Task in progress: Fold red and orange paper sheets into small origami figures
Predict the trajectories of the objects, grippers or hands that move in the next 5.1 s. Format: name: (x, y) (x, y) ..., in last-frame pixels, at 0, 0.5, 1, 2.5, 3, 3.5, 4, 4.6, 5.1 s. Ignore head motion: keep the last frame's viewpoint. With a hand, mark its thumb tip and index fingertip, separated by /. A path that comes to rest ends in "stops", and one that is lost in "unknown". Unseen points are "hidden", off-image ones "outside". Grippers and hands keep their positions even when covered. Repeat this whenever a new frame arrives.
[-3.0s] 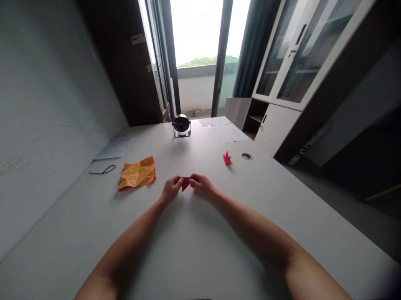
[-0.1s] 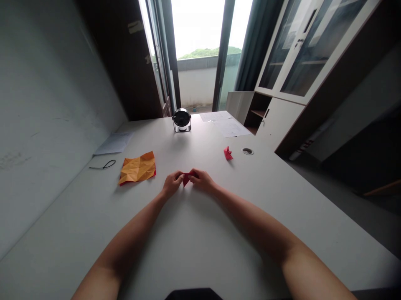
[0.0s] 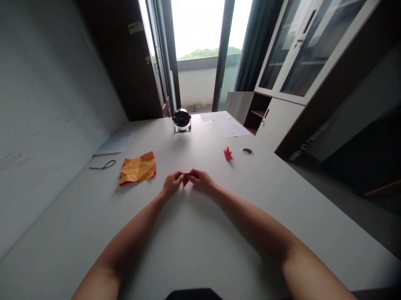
right hand: (190, 177)/(190, 178) (189, 177)/(190, 179) (190, 175)/(191, 180) (194, 170)/(195, 174) stops

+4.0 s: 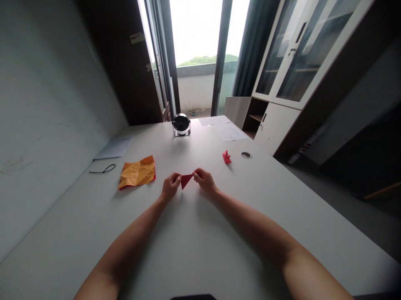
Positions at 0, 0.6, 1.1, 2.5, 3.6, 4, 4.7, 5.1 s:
right hand: (194, 173)/(194, 176) (194, 174)/(194, 177) (193, 174)/(194, 178) (191, 178)/(191, 181) (191, 178)/(191, 181) (190, 179)/(190, 182) stops

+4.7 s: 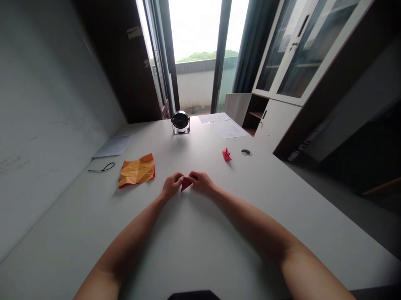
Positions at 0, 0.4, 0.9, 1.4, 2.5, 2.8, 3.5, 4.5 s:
folded dark red origami paper: (185, 183) (186, 185) (189, 191) (189, 191) (189, 191) (189, 192) (189, 192) (192, 194)
left hand: (183, 178)/(185, 180) (184, 179)/(185, 181) (185, 179)/(186, 181) (186, 180)/(187, 181) (186, 180)/(187, 182) (186, 180)/(187, 182) (186, 180)/(187, 183) (191, 191)/(189, 191)

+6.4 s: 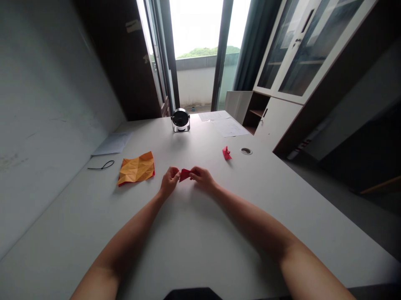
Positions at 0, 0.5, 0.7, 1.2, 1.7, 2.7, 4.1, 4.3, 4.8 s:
left hand: (180, 173)/(180, 172) (181, 174)/(181, 172) (182, 175)/(183, 172) (183, 172)/(185, 175) (183, 173)/(186, 175) (185, 174)/(186, 179) (184, 175)/(184, 175) (183, 174)/(183, 174) (171, 168)/(171, 169)

